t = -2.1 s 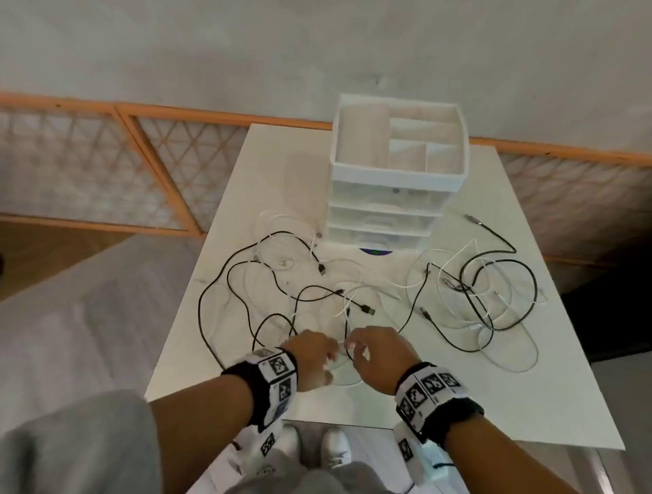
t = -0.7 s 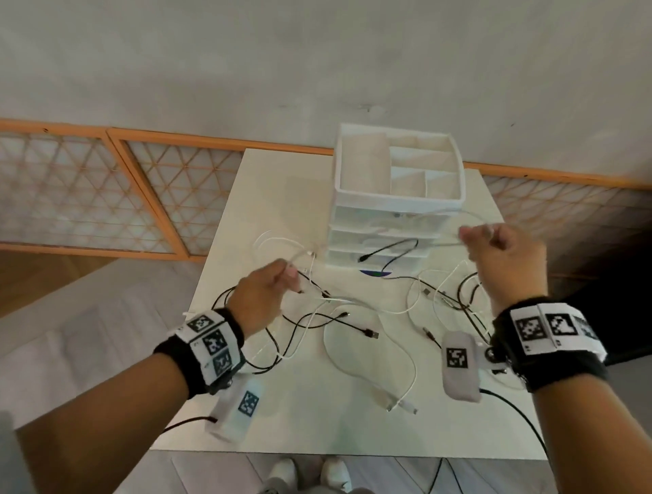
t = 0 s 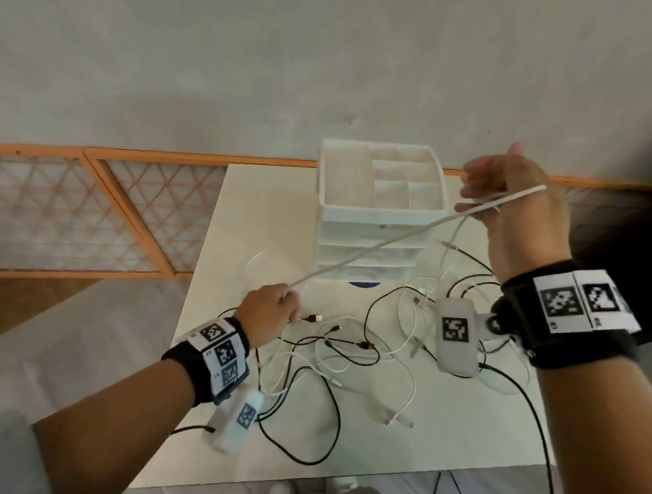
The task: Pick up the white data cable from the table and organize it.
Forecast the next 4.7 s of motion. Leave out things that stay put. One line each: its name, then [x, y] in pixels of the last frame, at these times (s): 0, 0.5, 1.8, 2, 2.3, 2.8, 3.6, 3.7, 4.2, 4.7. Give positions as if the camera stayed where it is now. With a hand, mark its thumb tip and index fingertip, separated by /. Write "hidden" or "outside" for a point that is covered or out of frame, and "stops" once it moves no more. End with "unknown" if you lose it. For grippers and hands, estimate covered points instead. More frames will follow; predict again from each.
white data cable: [418, 231] [433, 222] [401, 262] [428, 210] [447, 234] [393, 317] [364, 271] [362, 251] [390, 232] [420, 213]
thin black data cable: [372, 306] [372, 306] [372, 306] [372, 306] [372, 306] [372, 306] [373, 284] [378, 278] [399, 203] [418, 225]
left hand: [294, 295]/[296, 319] [344, 223]/[335, 241] [305, 296]/[308, 317] [328, 270]/[327, 298] [325, 282]/[345, 281] [350, 303]/[357, 318] [303, 279]/[314, 291] [320, 257]/[330, 269] [380, 244]/[391, 258] [368, 222]/[381, 237]
right hand: [511, 151]/[468, 171] [519, 147]/[496, 173] [453, 237]/[456, 249] [489, 145]/[487, 152] [493, 181]/[497, 170] [377, 343]/[376, 329] [379, 290]/[378, 286] [376, 285]/[379, 285] [410, 222]/[399, 229] [430, 245]/[465, 212]

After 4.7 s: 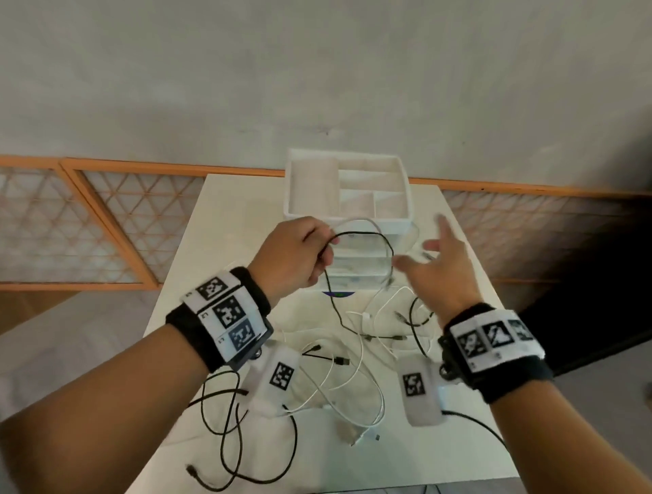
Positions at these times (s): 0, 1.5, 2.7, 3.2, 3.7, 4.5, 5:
white data cable: [372, 222] [360, 266] [362, 271] [374, 274] [344, 283] [337, 263] [343, 265]
thin black data cable: [372, 234] [407, 218] [374, 269] [366, 276] [332, 293] [330, 273] [373, 275]
white data cable: [357, 413] [357, 413] [357, 413] [357, 413] [357, 413] [378, 250] [390, 224]
left hand: [322, 231]/[335, 246] [283, 310]/[288, 327] [287, 246]/[283, 270] [313, 297]/[309, 312] [271, 297]/[273, 310] [244, 233]/[249, 239] [320, 232]/[331, 245]
right hand: [387, 254]/[424, 220] [476, 144]/[453, 161] [440, 277]/[434, 238] [392, 259]/[393, 254] [318, 326]/[316, 329] [458, 251]/[462, 264] [415, 207]/[402, 205]

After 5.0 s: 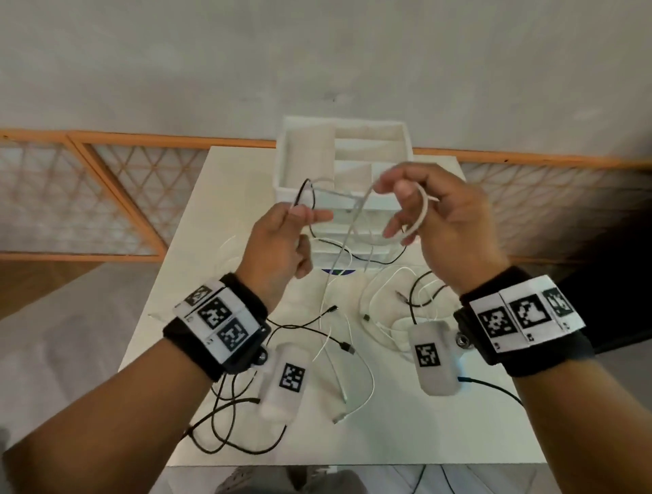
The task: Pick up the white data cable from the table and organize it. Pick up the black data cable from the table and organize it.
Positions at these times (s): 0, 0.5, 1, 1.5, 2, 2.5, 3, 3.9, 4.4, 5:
white data cable: [333, 242] [341, 244] [341, 242] [342, 244] [347, 242] [371, 232] [325, 267] [314, 248] [331, 242] [351, 234]
thin black data cable: [351, 255] [356, 281] [355, 280] [350, 279] [354, 273] [337, 241] [335, 266] [329, 265] [340, 259] [348, 266]
white data cable: [372, 199] [440, 163] [421, 112] [437, 140] [438, 149] [379, 257] [342, 268] hidden hidden hidden
thick black data cable: [244, 438] [244, 438] [244, 438] [244, 438] [244, 438] [244, 438] [244, 438] [311, 251] [341, 282] [325, 247]
left hand: [302, 208]/[313, 221] [287, 287]/[290, 301] [266, 273]/[267, 291] [263, 265]/[264, 291] [286, 237]/[287, 257] [329, 207]/[316, 243] [256, 289]/[227, 319] [287, 289]/[250, 287] [249, 212]/[256, 240] [299, 222]/[289, 249]
right hand: [402, 179]/[387, 177] [519, 68]/[514, 48] outside [511, 56]/[516, 73] [483, 53]/[471, 53] [348, 242]/[354, 204] [361, 290]/[385, 243] [342, 249]/[354, 272] [404, 211]/[395, 242] [397, 254]/[371, 253]

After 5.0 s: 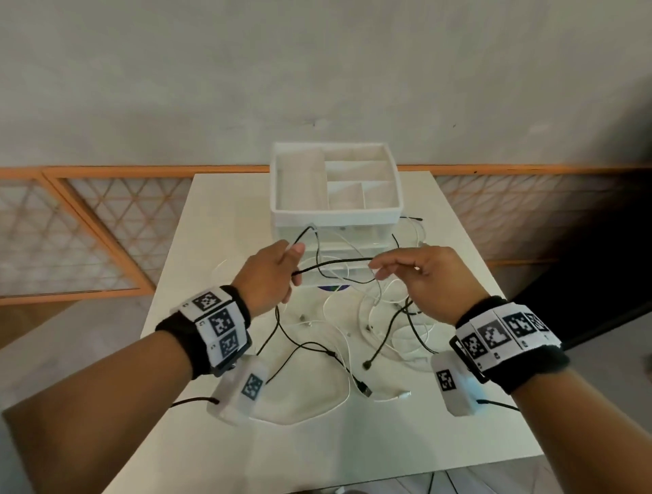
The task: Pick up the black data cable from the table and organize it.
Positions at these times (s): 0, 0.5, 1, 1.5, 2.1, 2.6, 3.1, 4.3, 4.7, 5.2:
white data cable: [351, 250] [345, 267] [352, 234] [368, 270] [364, 257] [358, 270] [354, 280] hidden hidden hidden
thin black data cable: [351, 280] [361, 288] [321, 241] [368, 285] [369, 274] [399, 236] [353, 266] [353, 287] [352, 273] [369, 284]
thick black data cable: [341, 262] [348, 249] [340, 276] [399, 208] [404, 166] [361, 250] [349, 286] [337, 267] [353, 239] [354, 262]
white data cable: hidden hidden hidden [235, 276] [235, 276] [235, 276] [235, 276] [428, 203] [342, 266] [399, 194]
left hand: [301, 241]/[294, 269] [269, 266]/[263, 296] [309, 225]/[316, 248] [313, 270]/[309, 298] [305, 221]/[298, 258] [347, 249]/[350, 276] [280, 344]/[279, 347] [283, 279]/[271, 297] [310, 242]/[303, 259] [302, 281]/[301, 299]
right hand: [397, 264]/[373, 266] [447, 225]/[432, 218] [328, 288]/[350, 301] [421, 195]/[418, 208] [468, 102]/[459, 132] [343, 284]/[340, 262] [367, 289]/[379, 249] [485, 167]/[479, 174] [356, 272]/[348, 222] [434, 162]/[429, 172]

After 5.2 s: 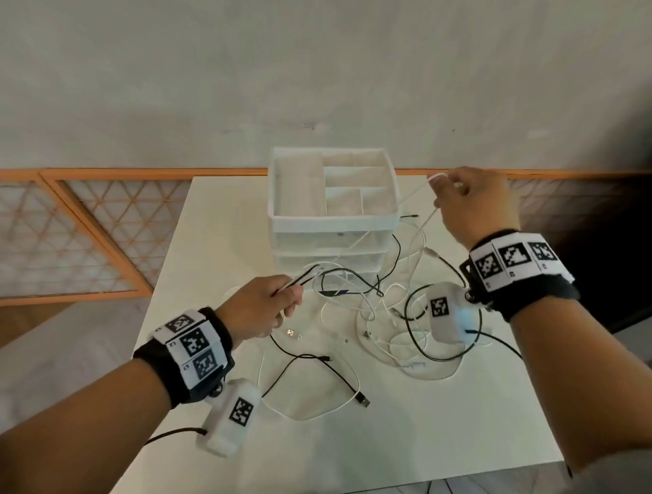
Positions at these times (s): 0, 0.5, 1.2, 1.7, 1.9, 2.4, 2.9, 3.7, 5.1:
thin black data cable: [367, 291] [364, 284] [342, 292] [345, 292] [348, 287] [348, 285] [333, 281] [346, 300] [337, 278]
thick black data cable: [351, 273] [344, 261] [353, 315] [331, 302] [323, 281] [357, 268] [336, 227] [341, 281] [327, 284]
white data cable: [397, 204] [363, 233] [345, 302] hidden hidden hidden hidden hidden hidden
white data cable: [316, 416] [316, 416] [316, 416] [319, 415] [329, 326] [357, 259] [358, 228] [424, 186] [324, 283]
left hand: [299, 288]/[298, 306] [282, 274]/[283, 295] [282, 348]/[274, 367] [283, 323]/[256, 346] [272, 297]/[268, 328] [318, 280]/[314, 308] [283, 238]/[272, 252] [281, 281]/[272, 314] [263, 336]/[255, 349]
right hand: [432, 170]/[427, 180] [430, 229]/[426, 209] [385, 285]/[386, 257] [357, 378]/[357, 380] [350, 329]/[348, 335] [371, 248]/[367, 254] [373, 293]/[381, 318] [451, 178]/[431, 184] [351, 303]/[356, 261]

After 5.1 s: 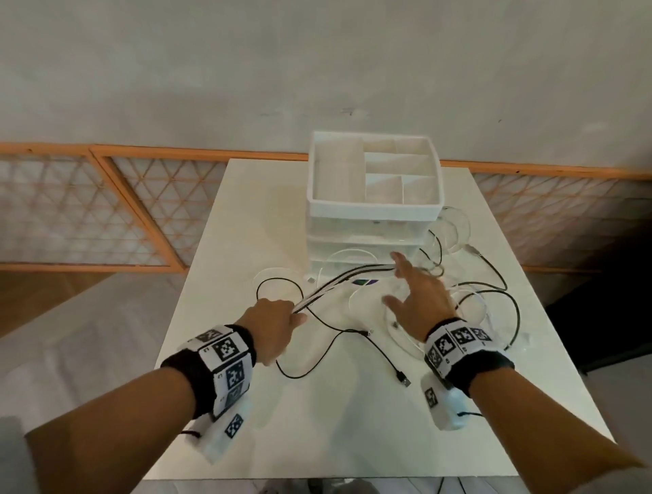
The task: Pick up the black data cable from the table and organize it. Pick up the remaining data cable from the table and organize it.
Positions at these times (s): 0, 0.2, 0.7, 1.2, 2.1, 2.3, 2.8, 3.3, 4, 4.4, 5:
thin black data cable: [372, 267] [384, 277] [382, 278] [361, 253] [388, 274] [388, 280] [379, 272] [382, 256] [367, 256] [360, 278] [386, 282]
thick black data cable: [362, 272] [359, 279] [358, 285] [352, 227] [374, 246] [379, 262] [380, 252] [377, 262] [353, 248] [352, 248] [376, 259]
black USB data cable: [326, 351] [326, 351] [308, 337] [357, 249] [443, 199] [455, 163] [425, 202] [387, 224] [302, 209] [259, 199] [417, 240]
thin white data cable: [341, 252] [341, 252] [341, 252] [341, 252] [341, 252] [341, 252] [341, 252] [341, 252] [293, 259] [293, 217] [466, 189]
left hand: [296, 317]/[287, 329] [270, 320]/[274, 327] [290, 305]/[295, 322] [293, 244]/[304, 254] [309, 240]/[289, 265] [324, 259]/[309, 281] [335, 246]/[307, 268] [334, 290]/[312, 312] [299, 250]/[300, 275] [315, 256]/[301, 280] [315, 262]/[305, 284]
right hand: [384, 293]/[392, 251] [352, 332]/[348, 316] [283, 368]/[284, 366] [407, 240]/[394, 232] [477, 189]/[469, 224] [498, 121]/[485, 138] [415, 260]/[415, 218] [412, 244]/[402, 234] [315, 304]/[295, 291] [369, 230]/[370, 233] [505, 145]/[489, 156]

